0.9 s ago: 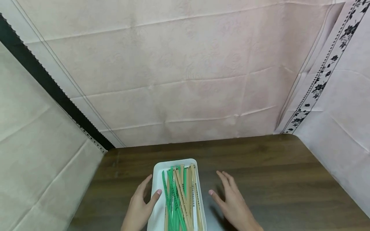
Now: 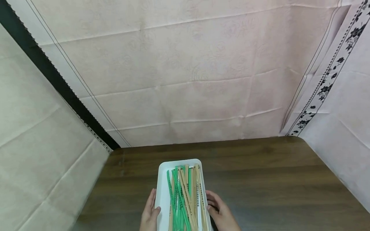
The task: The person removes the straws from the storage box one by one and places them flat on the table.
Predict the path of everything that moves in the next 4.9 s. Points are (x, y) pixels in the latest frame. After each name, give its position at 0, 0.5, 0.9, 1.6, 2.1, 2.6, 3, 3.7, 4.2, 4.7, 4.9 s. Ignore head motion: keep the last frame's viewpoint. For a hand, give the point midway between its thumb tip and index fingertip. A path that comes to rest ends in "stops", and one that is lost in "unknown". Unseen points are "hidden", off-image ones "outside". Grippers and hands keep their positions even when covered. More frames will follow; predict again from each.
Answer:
brown paper-wrapped straw: (188, 200) (188, 200) (188, 200) (188, 200) (188, 200) (191, 198) (192, 198) (209, 186) (232, 189) (235, 193) (235, 194)
right hand: (205, 198) (205, 197) (209, 199) (198, 191) (192, 196) (191, 197) (192, 196) (208, 181) (231, 183) (232, 184) (220, 181)

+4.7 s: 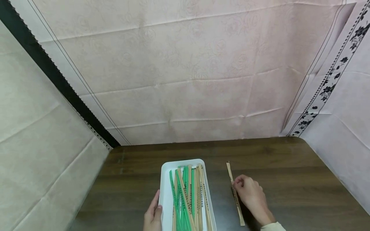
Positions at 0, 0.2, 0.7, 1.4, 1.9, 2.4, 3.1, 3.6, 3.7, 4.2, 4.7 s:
brown paper-wrapped straw: (186, 200) (186, 200) (186, 200) (185, 200) (202, 186) (234, 186) (241, 192) stops
right hand: (232, 184) (220, 181) (187, 194) (186, 202) (200, 186) (232, 185) (240, 192) (239, 186) (234, 184) (188, 201) (183, 209)

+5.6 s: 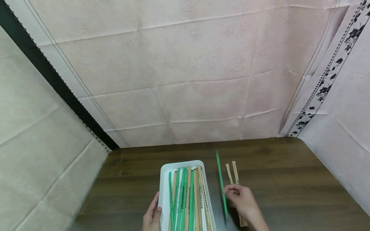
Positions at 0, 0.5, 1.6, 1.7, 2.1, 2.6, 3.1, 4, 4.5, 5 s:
green paper-wrapped straw: (222, 187) (248, 189) stops
brown paper-wrapped straw: hidden hidden hidden (196, 200) (195, 200) (197, 198) (215, 186) (254, 186) stops
right hand: (223, 192) (249, 194) (204, 196) (199, 201) (193, 207) (200, 205) (217, 192) (256, 190) (223, 181) (197, 199)

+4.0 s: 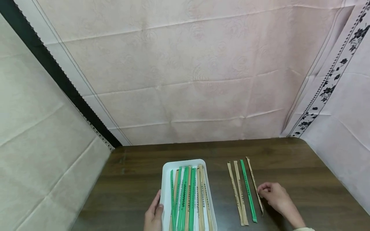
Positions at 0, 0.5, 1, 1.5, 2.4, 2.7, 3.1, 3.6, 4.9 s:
brown paper-wrapped straw: (205, 196) (205, 196) (205, 196) (205, 196) (205, 196) (205, 196) (201, 186) (196, 195) (190, 196)
right hand: (257, 190) (225, 180) (199, 197) (200, 193) (190, 198) (197, 190) (195, 191) (196, 191) (189, 188)

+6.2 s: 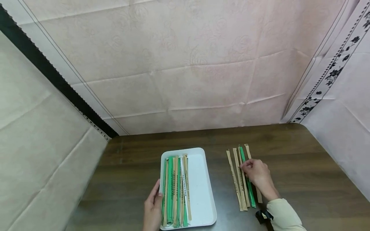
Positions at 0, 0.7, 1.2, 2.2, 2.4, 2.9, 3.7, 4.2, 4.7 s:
brown paper-wrapped straw: (187, 187) (187, 187) (187, 187) (191, 184) (193, 180) (217, 174) (231, 180) stops
right hand: (241, 167) (215, 171) (186, 187) (190, 187) (193, 186) (217, 179) (232, 184) (218, 178) (192, 187)

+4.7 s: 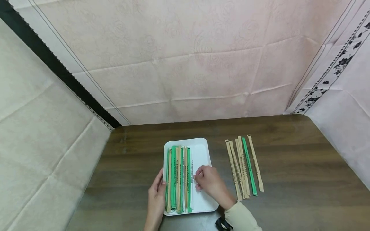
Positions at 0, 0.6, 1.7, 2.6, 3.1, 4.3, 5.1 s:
white paper-wrapped straw: (192, 177) (192, 177) (209, 168) (253, 165) stops
right hand: (194, 177) (190, 178) (208, 168) (253, 164) (255, 165) (197, 171) (187, 181)

